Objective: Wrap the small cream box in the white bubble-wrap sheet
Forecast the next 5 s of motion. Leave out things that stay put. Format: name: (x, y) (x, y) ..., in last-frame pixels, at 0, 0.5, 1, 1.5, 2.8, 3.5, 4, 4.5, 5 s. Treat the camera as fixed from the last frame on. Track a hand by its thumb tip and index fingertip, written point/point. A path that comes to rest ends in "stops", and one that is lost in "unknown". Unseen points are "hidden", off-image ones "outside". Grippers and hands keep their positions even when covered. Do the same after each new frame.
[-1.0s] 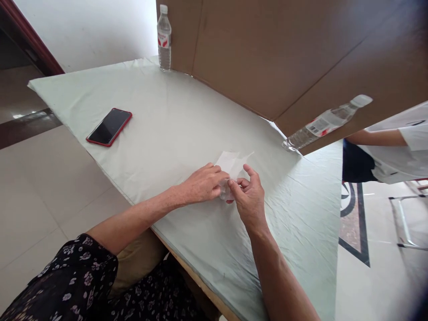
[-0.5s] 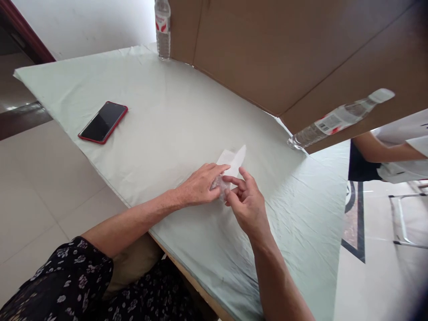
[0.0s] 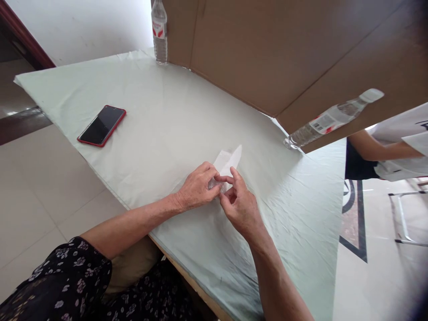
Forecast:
white bubble-wrap sheet: (226, 169) (225, 173) (225, 171) (225, 169) (219, 192) (218, 191) (216, 193) (212, 193) (216, 194)
left hand: (216, 184)/(219, 182) (216, 185)/(218, 183) (217, 185)/(224, 179) (216, 185)/(222, 183) (220, 189)/(211, 190) (219, 193)/(223, 186) (219, 193)/(221, 188) (222, 185)/(216, 189) (221, 186)/(219, 187)
right hand: (221, 193)/(227, 166) (239, 176)/(245, 166) (223, 163)/(229, 163) (224, 159)/(226, 158) (227, 187)/(222, 188) (220, 193)/(222, 179) (226, 179)/(225, 178) (223, 191)/(218, 189) (223, 202)/(225, 187)

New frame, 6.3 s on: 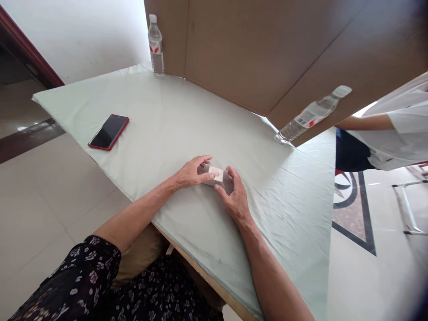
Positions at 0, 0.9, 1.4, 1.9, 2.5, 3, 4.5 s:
white bubble-wrap sheet: (213, 175) (214, 175) (213, 175) (214, 175) (215, 174) (215, 179) (220, 165)
small cream box: (215, 176) (215, 177) (213, 176) (214, 177) (215, 177) (207, 195) (215, 180)
left hand: (213, 176)/(212, 158) (203, 182)/(215, 157) (203, 183)/(214, 157) (203, 182)/(212, 155) (206, 184)/(219, 156) (210, 174)/(212, 156) (190, 160)/(189, 162)
right hand: (215, 185)/(227, 166) (213, 185)/(226, 166) (214, 186)/(226, 167) (226, 180)/(224, 174) (225, 162)/(222, 163) (236, 139)/(233, 143) (239, 169)/(242, 167)

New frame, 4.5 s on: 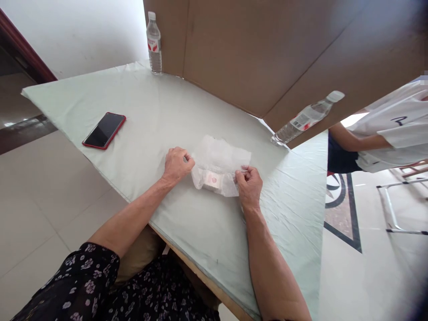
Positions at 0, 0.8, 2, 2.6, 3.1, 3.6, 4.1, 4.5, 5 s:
white bubble-wrap sheet: (219, 166) (217, 177) (213, 174) (212, 176) stops
small cream box: (213, 181) (263, 189) (263, 189) (263, 189) (263, 189) (263, 189) (264, 187) (230, 176) (214, 175)
left hand: (189, 161)/(188, 163) (201, 161)/(200, 171) (197, 177)/(203, 165) (196, 193)/(203, 165) (194, 192)/(202, 165) (202, 196)/(211, 171) (204, 191)/(212, 166) (201, 190)/(208, 163) (201, 189)/(209, 164)
right hand: (237, 170)/(240, 168) (216, 212)/(210, 207) (214, 193)/(221, 171) (217, 204)/(221, 174) (221, 206)/(220, 178) (221, 206)/(220, 178) (255, 189)/(266, 175) (226, 181)/(231, 159) (215, 182)/(218, 163)

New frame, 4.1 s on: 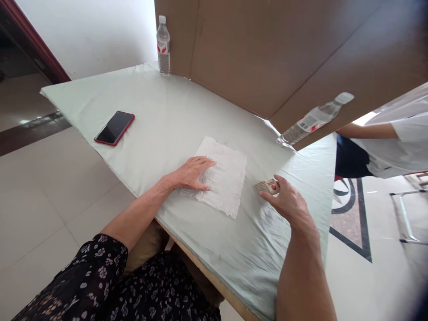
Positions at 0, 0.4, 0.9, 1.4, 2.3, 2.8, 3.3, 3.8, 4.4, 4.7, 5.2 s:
white bubble-wrap sheet: (220, 177) (220, 177) (220, 177) (220, 177) (220, 174) (223, 162) (223, 160) (222, 162) (223, 161) (220, 162) (219, 162)
small cream box: (268, 187) (234, 174) (219, 174) (219, 174) (219, 174) (219, 174) (219, 174) (219, 176) (213, 174) (210, 172) hidden
left hand: (208, 189)/(217, 165) (205, 188)/(213, 162) (205, 187)/(213, 162) (206, 182)/(212, 159) (200, 190)/(201, 194) (215, 178)/(215, 175) (222, 170)/(216, 173) (219, 170)/(217, 174) (216, 171)/(215, 166) (202, 166)/(203, 160) (197, 169)/(191, 164)
right hand: (259, 189)/(271, 176) (231, 179)/(236, 158) (219, 181)/(222, 162) (221, 181)/(225, 163) (221, 211)/(217, 201) (233, 176)/(233, 181) (228, 173)/(230, 178) (229, 173)/(229, 175) (218, 177)/(215, 176) (217, 178)/(213, 175) (214, 177)/(211, 173)

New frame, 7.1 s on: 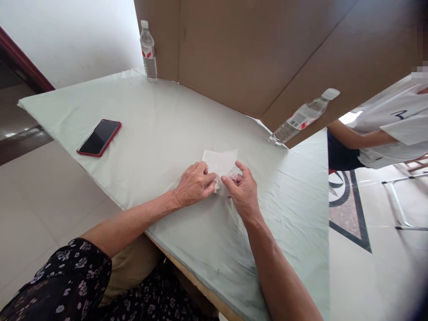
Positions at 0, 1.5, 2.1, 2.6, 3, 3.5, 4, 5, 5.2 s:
white bubble-wrap sheet: (220, 169) (213, 169) (215, 167) (214, 170) (213, 185) (212, 184) (207, 185) (210, 180) (211, 179)
left hand: (212, 181)/(212, 181) (209, 181)/(214, 173) (210, 181)/(215, 175) (208, 179)/(203, 162) (208, 181)/(208, 179) (203, 185)/(209, 179) (207, 178)/(199, 181) (208, 187)/(213, 165) (208, 186)/(214, 167)
right hand: (222, 175)/(233, 162) (212, 162)/(218, 156) (214, 160)/(213, 159) (216, 169)/(214, 168) (215, 190)/(209, 182) (214, 189)/(210, 180) (205, 192)/(208, 176) (214, 185)/(216, 169) (215, 183)/(222, 165)

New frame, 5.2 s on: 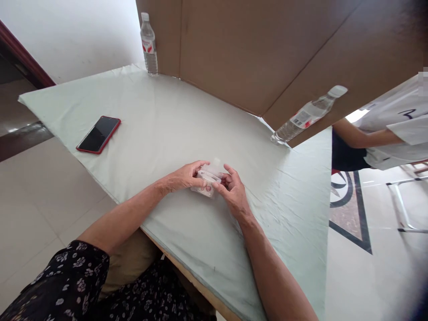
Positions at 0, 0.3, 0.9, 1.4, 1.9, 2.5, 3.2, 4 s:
small cream box: (207, 186) (206, 186) (208, 183) (205, 178) (209, 172) (210, 173) stops
left hand: (207, 185)/(214, 165) (208, 182)/(213, 165) (209, 178)/(213, 166) (205, 171)/(207, 162) (203, 163)/(203, 150) (202, 179)/(205, 151) (199, 175)/(207, 152) (203, 176)/(207, 169)
right hand: (214, 182)/(222, 164) (215, 180)/(220, 167) (214, 167)/(215, 159) (212, 184)/(213, 172) (207, 178)/(217, 160) (209, 182)/(220, 161) (207, 185)/(217, 163) (209, 184)/(215, 165)

